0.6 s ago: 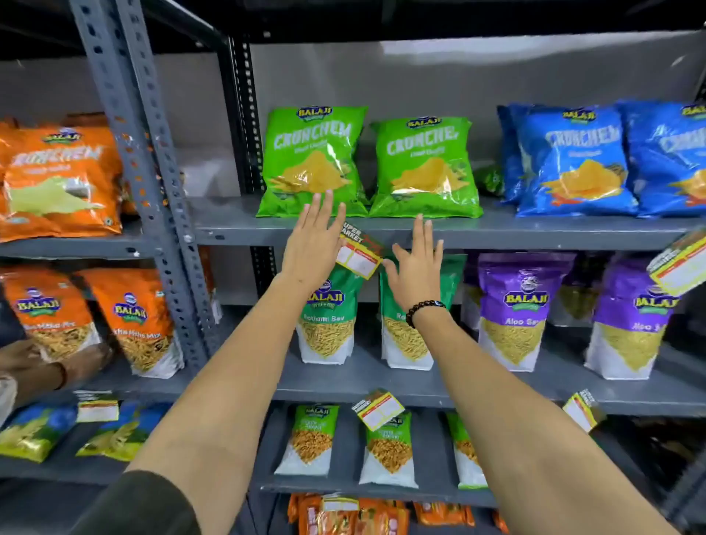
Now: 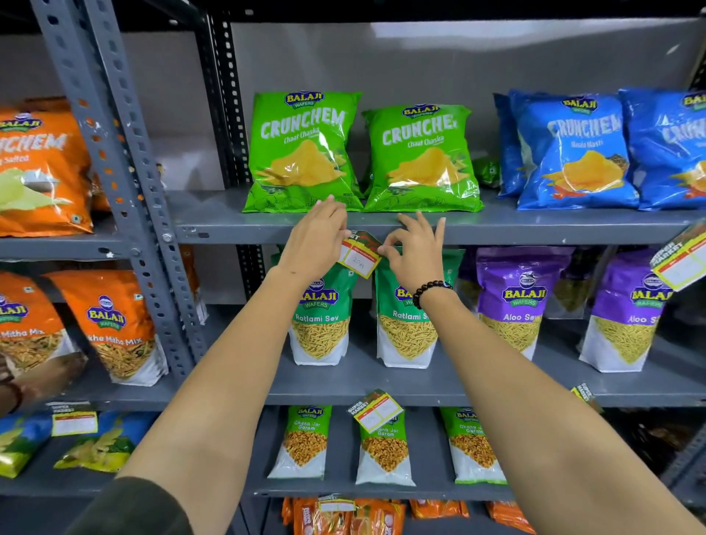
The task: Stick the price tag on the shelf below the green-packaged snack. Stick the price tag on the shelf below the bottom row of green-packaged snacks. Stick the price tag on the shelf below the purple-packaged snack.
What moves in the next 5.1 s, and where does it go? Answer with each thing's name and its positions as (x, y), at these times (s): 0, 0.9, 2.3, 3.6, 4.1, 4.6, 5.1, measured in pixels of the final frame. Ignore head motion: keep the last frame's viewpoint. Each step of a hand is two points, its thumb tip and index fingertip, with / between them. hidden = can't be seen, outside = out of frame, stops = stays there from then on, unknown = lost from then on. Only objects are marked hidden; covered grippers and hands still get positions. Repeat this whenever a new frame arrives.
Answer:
yellow supermarket price tag: (376, 411) (376, 411) (376, 411) (362, 407) (360, 409) (373, 410) (373, 410)
left hand: (344, 231)/(338, 233) (345, 223)/(336, 225) (352, 422)/(341, 413) (339, 397)/(336, 398) (355, 402)/(337, 386) (367, 407)/(347, 380) (559, 404)/(552, 374)
right hand: (382, 245)/(386, 250) (391, 225)/(396, 229) (380, 389)/(376, 383) (385, 396)/(386, 396) (369, 396)/(388, 385) (402, 405)/(413, 376) (613, 422)/(614, 402)

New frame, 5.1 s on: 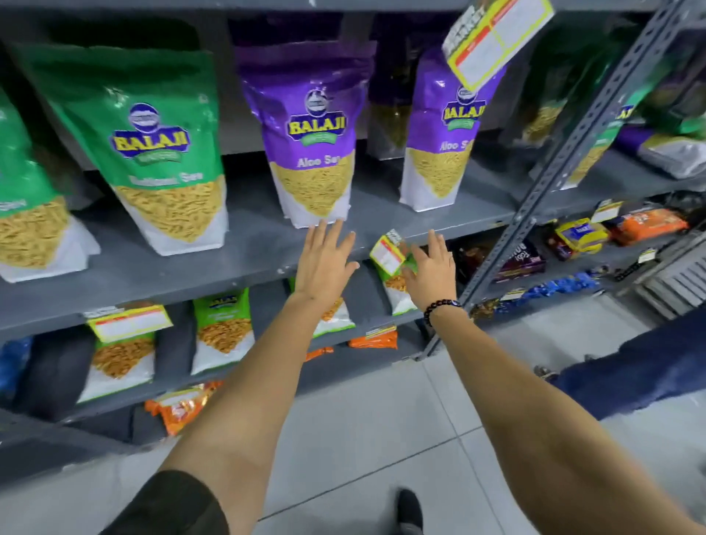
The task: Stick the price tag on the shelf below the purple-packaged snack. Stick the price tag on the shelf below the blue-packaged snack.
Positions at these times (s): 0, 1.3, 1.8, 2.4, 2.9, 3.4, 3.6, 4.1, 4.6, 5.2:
yellow supermarket price tag: (389, 253) (409, 260) (406, 251) (409, 251) (444, 250) stops
yellow supermarket price tag: (496, 35) (496, 35) (496, 35) (496, 35) (496, 35) (482, 34) (483, 33) (471, 51) (474, 21) (473, 22)
left hand: (356, 259)/(351, 226) (384, 255)/(382, 258) (381, 245)/(377, 246) (394, 243)/(375, 228) (430, 163)/(405, 118) (450, 50)/(424, 44) (450, 34)/(432, 52) (442, 10)/(425, 24) outside outside
right hand: (409, 265)/(414, 244) (425, 249)/(426, 249) (420, 238)/(423, 237) (408, 238)/(423, 220) (482, 142)/(502, 99) outside outside (515, 4)/(519, 15) outside outside

